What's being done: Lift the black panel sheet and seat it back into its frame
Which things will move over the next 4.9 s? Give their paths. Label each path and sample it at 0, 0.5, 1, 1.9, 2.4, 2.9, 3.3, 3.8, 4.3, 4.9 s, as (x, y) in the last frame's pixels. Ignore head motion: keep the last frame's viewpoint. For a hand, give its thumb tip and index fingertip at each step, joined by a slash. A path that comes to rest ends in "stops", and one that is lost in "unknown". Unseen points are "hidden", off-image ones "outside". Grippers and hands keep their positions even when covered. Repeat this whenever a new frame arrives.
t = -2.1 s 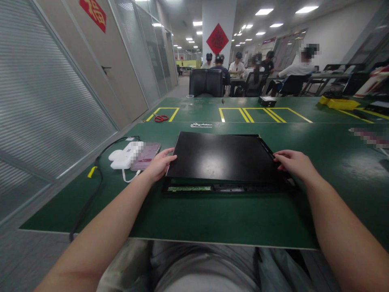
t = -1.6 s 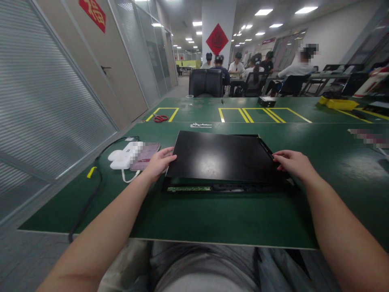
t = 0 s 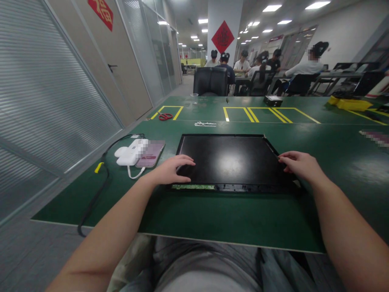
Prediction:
left hand: (190, 181)/(196, 167) (191, 182)/(195, 173) (192, 181)/(197, 174) (177, 161)/(175, 164) (176, 162)/(174, 164) (176, 162)/(176, 164) (176, 161)/(175, 163) (176, 161)/(174, 164) (174, 156)/(176, 154) (178, 153)/(177, 147)

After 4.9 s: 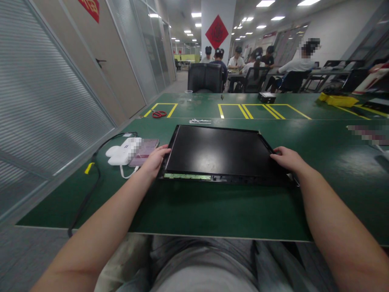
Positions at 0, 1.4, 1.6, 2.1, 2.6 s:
black panel sheet: (221, 151) (220, 149) (221, 147) (226, 140) (232, 140)
left hand: (173, 151)/(171, 145) (174, 152)/(178, 138) (174, 154)/(177, 139) (170, 151)/(172, 134) (163, 142)/(164, 128)
right hand: (269, 155)/(271, 153) (269, 155)/(271, 153) (269, 152)/(271, 146) (278, 143)/(278, 136) (287, 143)/(280, 131)

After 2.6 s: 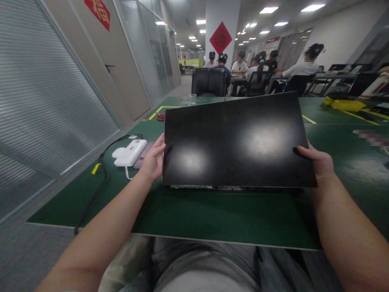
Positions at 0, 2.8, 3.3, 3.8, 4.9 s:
black panel sheet: (236, 144) (310, 141) (310, 141) (313, 138) (236, 149)
left hand: (168, 144)/(169, 131) (192, 187)/(197, 164) (192, 186)/(196, 165) (193, 177)/(196, 161) (174, 151)/(177, 146)
right hand: (291, 148)/(284, 135) (318, 153)/(330, 153) (317, 154)/(328, 152) (316, 148)/(325, 146) unknown

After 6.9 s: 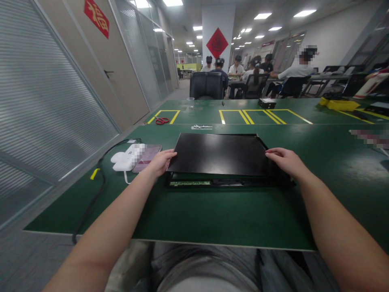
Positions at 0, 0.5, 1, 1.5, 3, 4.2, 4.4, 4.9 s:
left hand: (180, 155)/(180, 150) (182, 158)/(181, 152) (182, 159)/(180, 152) (183, 157)/(180, 150) (187, 177)/(188, 164) stops

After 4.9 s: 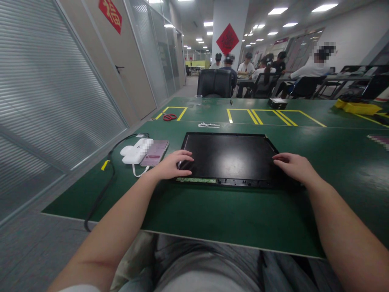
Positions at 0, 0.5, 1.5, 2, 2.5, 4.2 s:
left hand: (191, 173)/(193, 163) (185, 159)/(182, 151) (181, 158)/(181, 156) (180, 158)/(182, 156) (183, 154)/(184, 147) (185, 149)/(188, 142)
right hand: (274, 160)/(272, 160) (277, 162)/(277, 161) (286, 167)/(276, 161) stops

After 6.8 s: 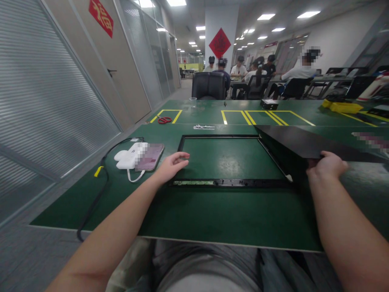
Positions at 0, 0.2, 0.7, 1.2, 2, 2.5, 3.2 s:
black panel sheet: (310, 143) (310, 145) (302, 141) (293, 136) (226, 149) (217, 149) (223, 153)
left hand: (190, 162)/(189, 157) (191, 164)/(190, 158) (191, 164)/(190, 159) (186, 157)/(185, 153) (170, 150)/(173, 145) (171, 150)/(171, 145) (182, 156)/(181, 151)

